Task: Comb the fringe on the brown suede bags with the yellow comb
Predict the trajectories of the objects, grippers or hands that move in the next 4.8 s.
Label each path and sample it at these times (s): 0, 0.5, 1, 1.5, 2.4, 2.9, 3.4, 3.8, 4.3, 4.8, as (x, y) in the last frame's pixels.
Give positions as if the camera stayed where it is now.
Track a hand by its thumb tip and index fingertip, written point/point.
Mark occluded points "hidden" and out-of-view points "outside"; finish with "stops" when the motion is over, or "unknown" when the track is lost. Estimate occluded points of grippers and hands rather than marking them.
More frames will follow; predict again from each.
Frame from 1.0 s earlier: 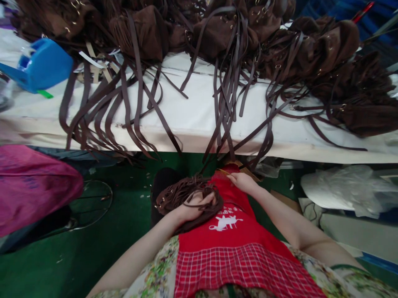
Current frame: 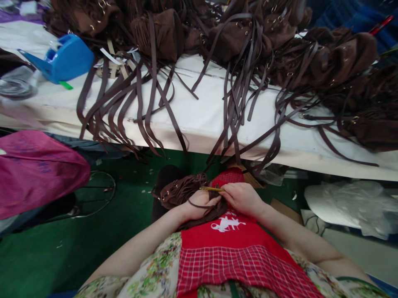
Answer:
yellow comb: (215, 190) (220, 175) (230, 170) (218, 186) (238, 170) (225, 161) (210, 174) (258, 158) (208, 191) (247, 169)
brown suede fringed bag: (187, 197) (187, 198) (188, 200) (189, 199) (135, 166) (163, 164) (193, 162) (198, 170) (193, 165) (186, 162)
left hand: (220, 197)/(221, 202) (219, 196)/(214, 206) (215, 194)/(212, 204) (218, 196)/(215, 206) (120, 124)/(120, 126) unknown
right hand: (221, 193)/(226, 196) (225, 179)/(228, 182) (236, 176)/(236, 182) (225, 189)/(227, 190) (235, 177)/(236, 171) (214, 172)/(214, 164) (209, 185)/(210, 177) (241, 172)/(242, 173) (212, 196)/(208, 188) (236, 176)/(234, 175)

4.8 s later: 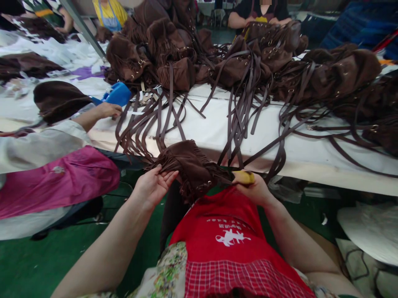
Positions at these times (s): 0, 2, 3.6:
yellow comb: (245, 177) (213, 189) (213, 182)
brown suede fringed bag: (190, 169) (199, 192) (211, 212)
left hand: (162, 167)/(167, 162) (152, 164)/(144, 145) (224, 195)/(225, 203)
right hand: (236, 183)/(233, 183) (213, 223)/(210, 213) (218, 189)/(219, 189)

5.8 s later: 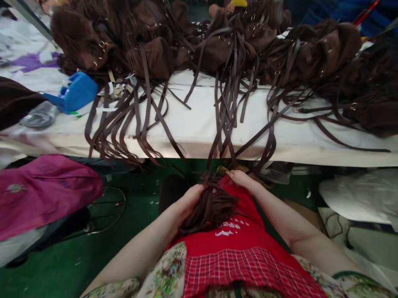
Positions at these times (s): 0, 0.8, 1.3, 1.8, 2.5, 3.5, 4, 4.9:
yellow comb: (224, 171) (214, 176) (219, 184) (230, 169) (222, 191) (212, 175) (213, 187) (237, 163)
brown suede fringed bag: (210, 209) (205, 211) (205, 209) (203, 209) (203, 204) (192, 195) (186, 200) (201, 210)
left hand: (213, 182)/(216, 193) (231, 200)/(234, 197) (230, 201)/(233, 203) (219, 191)/(215, 203) (209, 177)/(208, 183) (198, 158)/(197, 165) (197, 151)/(192, 144) (222, 191)/(227, 190)
right hand: (225, 173)/(228, 179) (219, 179)/(222, 182) (227, 183)/(227, 190) (231, 174)/(233, 175) (217, 213)/(219, 190) (211, 196)/(210, 180) (219, 219)/(212, 214) (244, 168)/(238, 172)

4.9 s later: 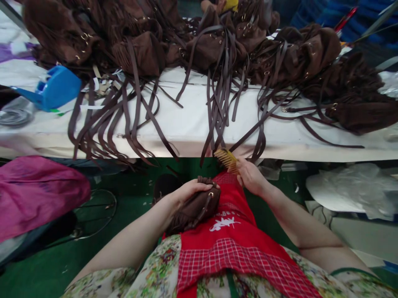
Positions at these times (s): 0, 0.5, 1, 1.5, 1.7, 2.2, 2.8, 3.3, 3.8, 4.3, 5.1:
yellow comb: (228, 161) (210, 178) (211, 176) (216, 177) (229, 189) (211, 187) (231, 178) (220, 179) (226, 170) (219, 168) (219, 172)
brown suede fringed bag: (193, 208) (196, 216) (194, 213) (197, 211) (195, 213) (196, 216) (197, 218) (192, 211) (193, 210) (192, 208) (193, 214)
left hand: (213, 188)/(218, 187) (220, 203)/(223, 205) (217, 196)/(218, 196) (219, 197)/(220, 198) (218, 196)/(219, 197) (220, 200)/(222, 201) (225, 200)/(223, 206) (206, 186)/(212, 186) (216, 185)/(220, 190) (212, 189)/(212, 191) (222, 199)/(220, 207)
right hand: (234, 165)/(228, 169) (216, 184)/(217, 184) (215, 180)/(218, 181) (218, 179)/(221, 181) (223, 180)/(223, 189) (216, 189)/(218, 191) (231, 180)/(233, 183) (223, 195)/(215, 183) (223, 189)/(222, 184) (222, 173)/(220, 178) (224, 175)/(225, 178)

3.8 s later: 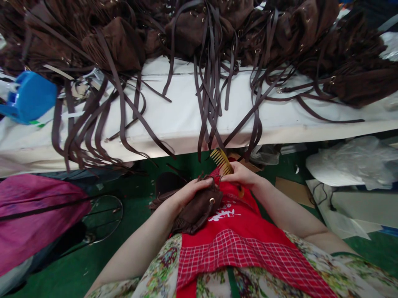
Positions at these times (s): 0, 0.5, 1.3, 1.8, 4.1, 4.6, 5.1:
yellow comb: (223, 163) (215, 162) (217, 165) (215, 178) hidden hidden (232, 169)
brown suede fringed bag: (194, 207) (192, 205) (194, 212) (197, 210) (150, 163) outside outside
left hand: (213, 180)/(218, 184) (210, 185)/(211, 186) (221, 194)/(220, 202) (221, 190)/(221, 195) (133, 153)/(130, 149) (98, 31)/(94, 31) (202, 178)/(213, 157)
right hand: (222, 182)/(221, 177) (219, 166)/(218, 172) (222, 167)/(225, 170) (222, 179)/(222, 185) unknown

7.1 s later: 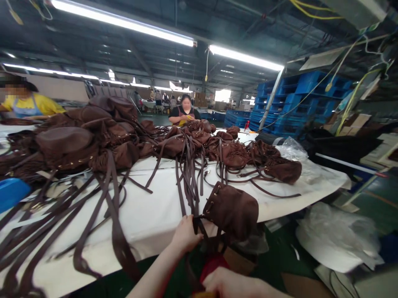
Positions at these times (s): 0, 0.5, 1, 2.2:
yellow comb: hidden (253, 198) hidden outside
brown suede fringed bag: (232, 212) (234, 212) (218, 231) outside
left hand: (200, 233)/(195, 218) (186, 236)/(190, 235) (187, 233)/(188, 228) outside

